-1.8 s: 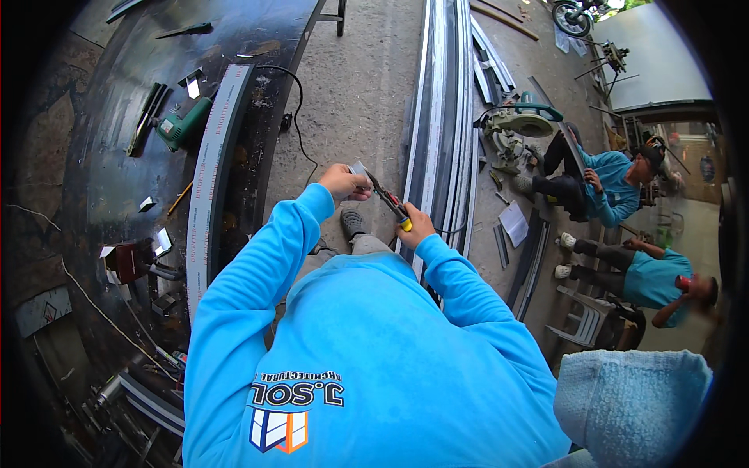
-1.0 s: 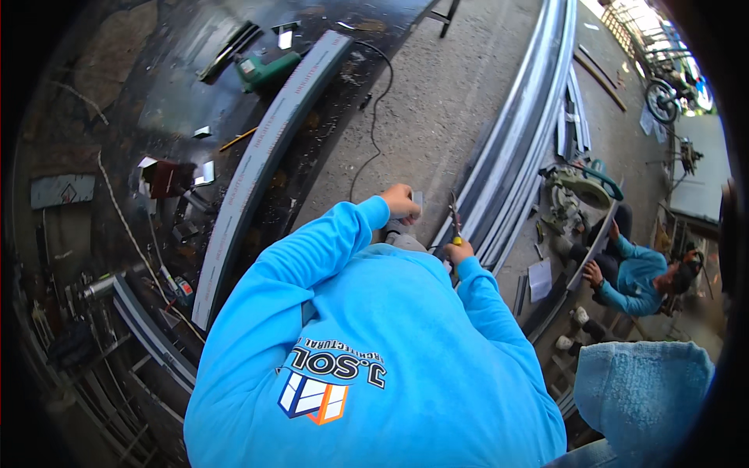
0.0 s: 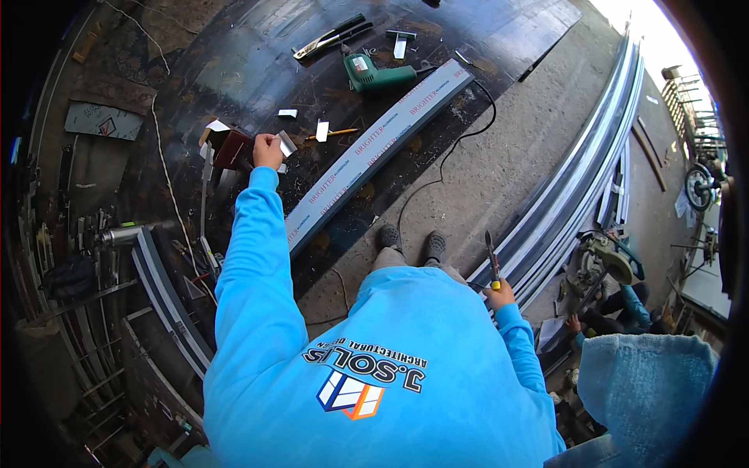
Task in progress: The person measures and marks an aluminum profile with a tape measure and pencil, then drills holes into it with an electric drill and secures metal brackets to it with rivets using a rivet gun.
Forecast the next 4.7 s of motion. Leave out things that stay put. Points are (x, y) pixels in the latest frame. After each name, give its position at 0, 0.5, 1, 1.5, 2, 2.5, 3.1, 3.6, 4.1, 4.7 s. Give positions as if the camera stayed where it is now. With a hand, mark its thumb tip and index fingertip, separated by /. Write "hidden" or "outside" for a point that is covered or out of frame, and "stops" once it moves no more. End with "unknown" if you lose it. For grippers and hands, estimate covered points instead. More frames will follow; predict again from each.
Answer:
yellow-handled tin snips: (493, 262) (500, 238) (511, 249) (509, 251) (508, 250) (502, 248) (504, 256) (499, 258) (505, 227) (295, 131)
small aluminum angle bracket: (286, 144) (485, 189) (502, 201) (506, 202) (503, 201) (499, 207) (506, 221) (501, 228) (463, 236) (309, 204)
left hand: (277, 140)/(276, 138) (482, 193)/(481, 187) (501, 210)/(498, 205) (506, 209)/(504, 208) (503, 208)/(501, 208) (498, 217)/(496, 217) (504, 232)/(502, 233) (499, 239)/(497, 239) (458, 243)/(456, 233) (338, 217)/(304, 187)
right hand: (484, 288)/(493, 282) (493, 268)/(506, 248) (510, 276)/(523, 256) (499, 281)/(508, 266) (501, 277)/(510, 265) (497, 272)/(503, 264) (495, 280)/(504, 270) (490, 279)/(496, 273) (500, 255)/(505, 241) (318, 120)/(319, 78)

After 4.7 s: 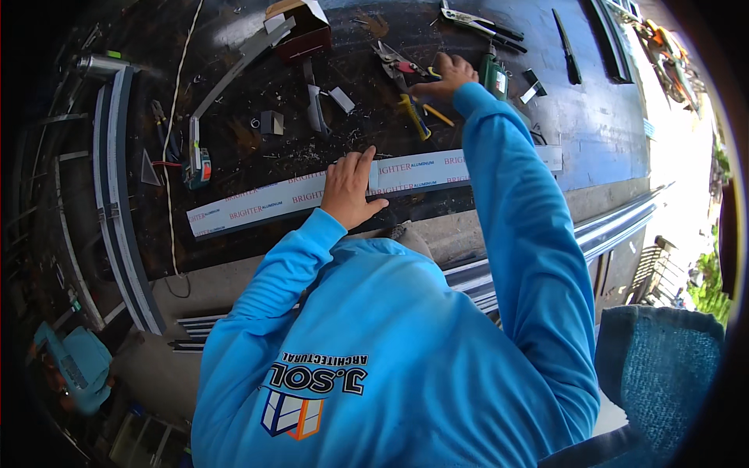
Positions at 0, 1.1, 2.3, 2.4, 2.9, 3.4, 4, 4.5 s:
small aluminum angle bracket: (371, 175) (386, 199) (369, 188) stops
green electric drill: (495, 77) (597, 116) (391, 210) (386, 210) (381, 194) (380, 199) (375, 190) (376, 196)
left hand: (379, 200)/(371, 149) (387, 215)/(390, 180) (379, 198)/(373, 167) (379, 198)/(373, 167) (380, 197)/(373, 168) (380, 201)/(374, 170) stops
right hand: (422, 90)/(452, 55) (591, 147)/(614, 113) (422, 242)/(402, 175) (413, 240)/(399, 174) (402, 222)/(400, 172) (416, 228)/(384, 169) (418, 218)/(377, 164) (417, 223)/(376, 167)

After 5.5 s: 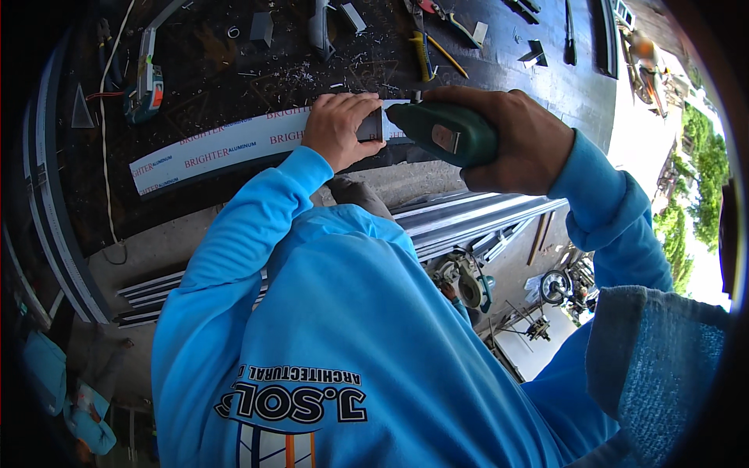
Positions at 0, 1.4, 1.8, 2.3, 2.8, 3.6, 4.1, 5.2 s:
green electric drill: (447, 132) (552, 84) (534, 79) stops
hand rivet gun with black handles: (522, 9) (522, 9) (522, 9) outside (579, 10) (572, 87) (548, 123) (528, 231)
small metal rivet: hidden hidden hidden hidden hidden (577, 37) (520, 67) (585, 184)
left hand: (379, 140)/(381, 102) (384, 151)/(380, 89) outside outside outside (570, 15)/(567, 20) (505, 52)/(509, 54) (441, 245)/(436, 211)
right hand: (475, 170)/(439, 101) (540, 93)/(566, 86) (529, 82)/(560, 82) (496, 4)/outside (563, 29)/(562, 17) (558, 89)/(547, 89) (534, 136)/(530, 119) (507, 235)/(498, 182)

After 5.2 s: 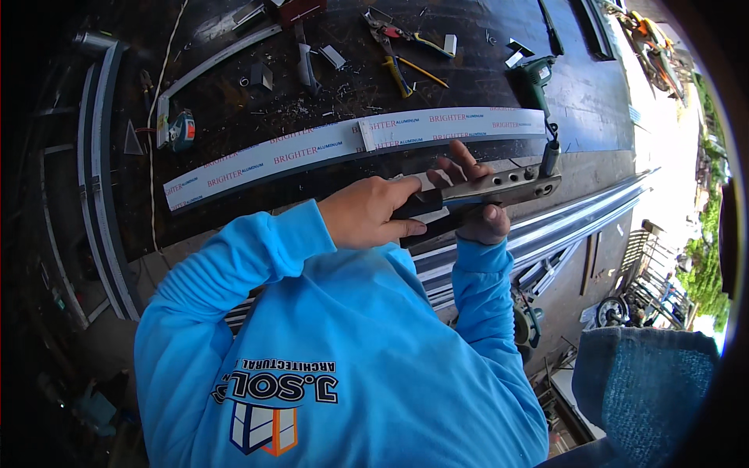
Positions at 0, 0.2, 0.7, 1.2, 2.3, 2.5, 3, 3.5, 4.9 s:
green electric drill: (531, 77) (531, 77) (531, 77) (531, 77) (531, 77) (531, 77) (531, 77) (531, 77) (440, 175)
hand rivet gun with black handles: (491, 191) (463, 171) (400, 151) (393, 151) (409, 160) (403, 149) (450, 134) (479, 44) (455, 47)
small metal rivet: (555, 132) (469, 100) (365, 119) hidden hidden hidden hidden hidden hidden
left hand: (414, 230)/(408, 200) (378, 170)/(366, 125) (370, 151)/(363, 117) (372, 150)/(366, 116) (458, 183)/(457, 172) (474, 192)/(454, 171) (367, 151)/(349, 113) (366, 150)/(363, 115) (375, 159)/(364, 117)
right hand: (484, 210)/(464, 160) (464, 186)/(453, 155) (398, 151)/(401, 124) (398, 149)/(402, 127) (394, 158)/(405, 143) (397, 156)/(400, 140) (464, 158)/(459, 145) (512, 66)/(509, 56) (476, 214)/(446, 140)

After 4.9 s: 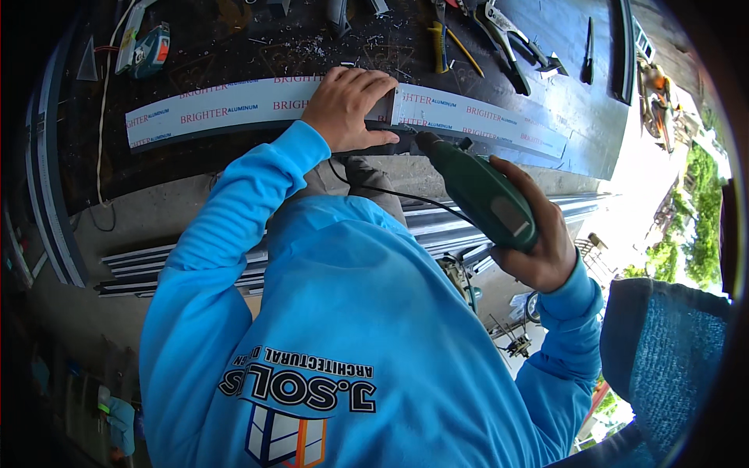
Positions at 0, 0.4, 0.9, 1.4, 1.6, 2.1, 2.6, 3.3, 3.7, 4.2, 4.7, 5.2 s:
green electric drill: (482, 193) (458, 187) (435, 201) (433, 202) (434, 202) (439, 198) (496, 195) (561, 115) stops
hand rivet gun with black handles: (506, 37) (506, 37) (506, 37) (506, 37) (506, 37) (506, 37) (506, 37) (506, 37) (490, 27) (518, 26) (534, 89) (525, 173)
left hand: (391, 133)/(395, 84) (386, 126)/(395, 84) (378, 130)/(395, 90) (375, 131)/(394, 90) (376, 132)/(393, 90) (374, 131)/(394, 89) (383, 129)/(401, 89) outside outside outside outside (454, 45)/(480, 52)
right hand: (511, 252)/(505, 162) (480, 240)/(466, 145) (456, 234)/(436, 157) (454, 226)/(430, 152) (460, 231)/(431, 155) (473, 233)/(440, 148) (531, 245)/(525, 148) (548, 112)/(575, 115) (474, 54)/(482, 31) (514, 63)/(516, 53) (556, 82)/(547, 73) (490, 149)/(469, 119)

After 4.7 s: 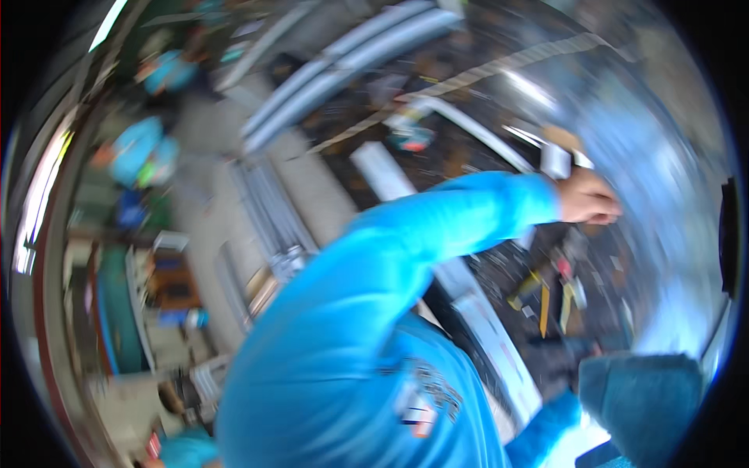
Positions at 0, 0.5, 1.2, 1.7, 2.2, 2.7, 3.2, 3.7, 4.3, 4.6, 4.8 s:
hand rivet gun with black handles: (562, 355) (456, 337) (439, 347) (445, 343) (454, 343) (455, 350) (449, 353) (463, 351) (465, 345) (466, 431) outside
small metal rivet: hidden (482, 289) (459, 304) hidden hidden hidden hidden hidden hidden hidden hidden
left hand: (616, 212)/(612, 219) (475, 264)/(490, 278) (456, 302)/(480, 281) (461, 298)/(484, 280) (461, 294)/(482, 279) (466, 406)/(475, 379) (466, 383)/(479, 382) (466, 407)/(482, 383) (459, 408)/(473, 389) (452, 381)/(465, 367) (484, 347)/(520, 324)
right hand: (592, 364)/(594, 355) (473, 346)/(480, 323) (452, 339)/(471, 339) (452, 338)/(475, 333) (462, 321)/(478, 326) (460, 341)/(474, 349) (468, 337)/(466, 344) (458, 352)/(484, 338) (456, 345)/(483, 334) (454, 445)/(469, 434) outside

